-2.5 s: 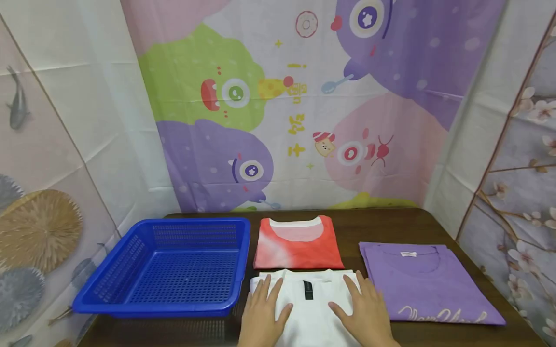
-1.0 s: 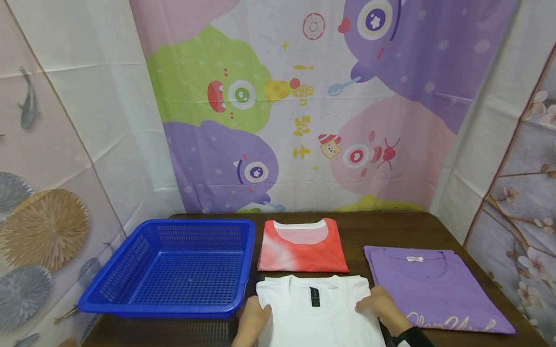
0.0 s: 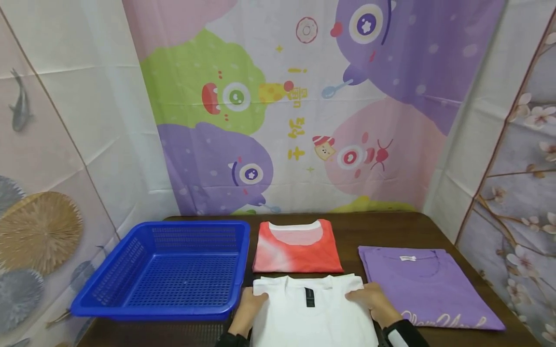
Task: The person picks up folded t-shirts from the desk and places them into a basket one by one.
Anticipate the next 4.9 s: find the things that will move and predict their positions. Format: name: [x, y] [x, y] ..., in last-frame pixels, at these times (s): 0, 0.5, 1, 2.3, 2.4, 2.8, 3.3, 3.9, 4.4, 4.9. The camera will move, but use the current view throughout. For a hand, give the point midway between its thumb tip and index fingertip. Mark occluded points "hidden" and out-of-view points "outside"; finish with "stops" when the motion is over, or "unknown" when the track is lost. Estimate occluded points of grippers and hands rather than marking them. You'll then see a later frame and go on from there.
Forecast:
white folded t-shirt: [312, 315] [314, 317] [316, 315] [312, 300] [311, 299] [298, 291] [259, 276] [194, 252] [167, 245] [157, 257]
left hand: [263, 289] [268, 294] [270, 288] [265, 279] [264, 277] [249, 267] [206, 252] [143, 237] [115, 230] [109, 243]
right hand: [344, 292] [344, 293] [344, 287] [344, 277] [343, 276] [330, 267] [297, 252] [246, 238] [223, 235] [214, 246]

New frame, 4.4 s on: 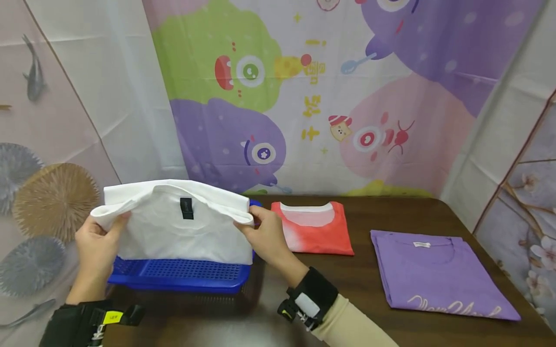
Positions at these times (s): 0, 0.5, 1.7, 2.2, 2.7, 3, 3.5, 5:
white folded t-shirt: [181, 224] [170, 235] [183, 250] [193, 252] stops
left hand: [130, 207] [125, 219] [143, 242] [159, 236] [155, 232] [155, 233] [175, 233] [234, 264]
right hand: [236, 216] [227, 227] [237, 239] [256, 237] [266, 237] [269, 239] [271, 241] [281, 246]

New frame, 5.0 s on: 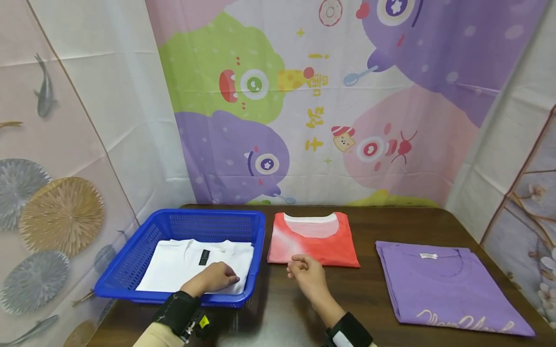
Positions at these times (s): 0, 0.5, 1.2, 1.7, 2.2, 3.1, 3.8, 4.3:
red and white folded t-shirt: [313, 239] [313, 239] [313, 239] [313, 239] [313, 239] [312, 239] [317, 264] [317, 268]
left hand: [238, 276] [245, 258] [295, 250] [276, 255] [269, 254] [273, 248] [273, 277] [270, 269]
right hand: [286, 258] [292, 261] [316, 262] [352, 258] [353, 258] [348, 255] [354, 280] [352, 274]

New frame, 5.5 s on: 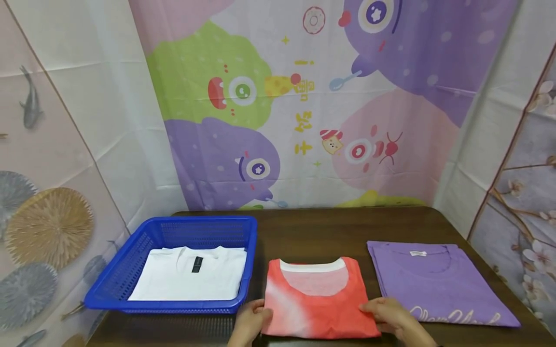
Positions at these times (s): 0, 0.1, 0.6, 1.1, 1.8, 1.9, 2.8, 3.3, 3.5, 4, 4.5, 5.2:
red and white folded t-shirt: [318, 298] [318, 298] [319, 302] [319, 309] [319, 306] [319, 306] [327, 307] [324, 302] [320, 300] [281, 293] [247, 287] [202, 268]
left hand: [267, 299] [267, 293] [271, 288] [273, 286] [275, 273] [275, 272] [279, 272] [271, 271] [266, 269] [227, 261] [192, 258] [146, 243]

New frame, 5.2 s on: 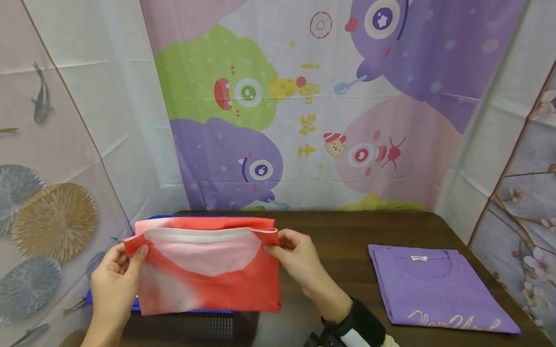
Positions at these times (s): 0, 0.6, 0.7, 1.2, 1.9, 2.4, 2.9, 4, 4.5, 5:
red and white folded t-shirt: [208, 266] [187, 252] [183, 249] [175, 253] [176, 268] [182, 267] [197, 267] stops
left hand: [151, 240] [130, 227] [126, 226] [126, 230] [132, 254] [139, 253] [162, 244] [157, 248] [193, 248] [276, 265]
right hand: [263, 242] [242, 231] [239, 229] [227, 238] [225, 260] [235, 254] [264, 253] [297, 276] [301, 280] [343, 277]

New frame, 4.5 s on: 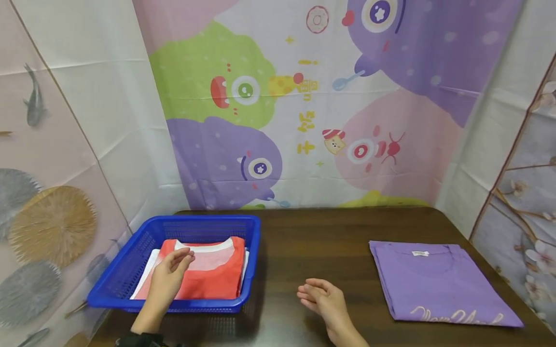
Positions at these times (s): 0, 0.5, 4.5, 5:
purple folded t-shirt: [437, 282] [437, 282] [417, 294] [417, 295]
left hand: [193, 248] [276, 264] [371, 311] [367, 302]
right hand: [302, 278] [344, 274] unknown

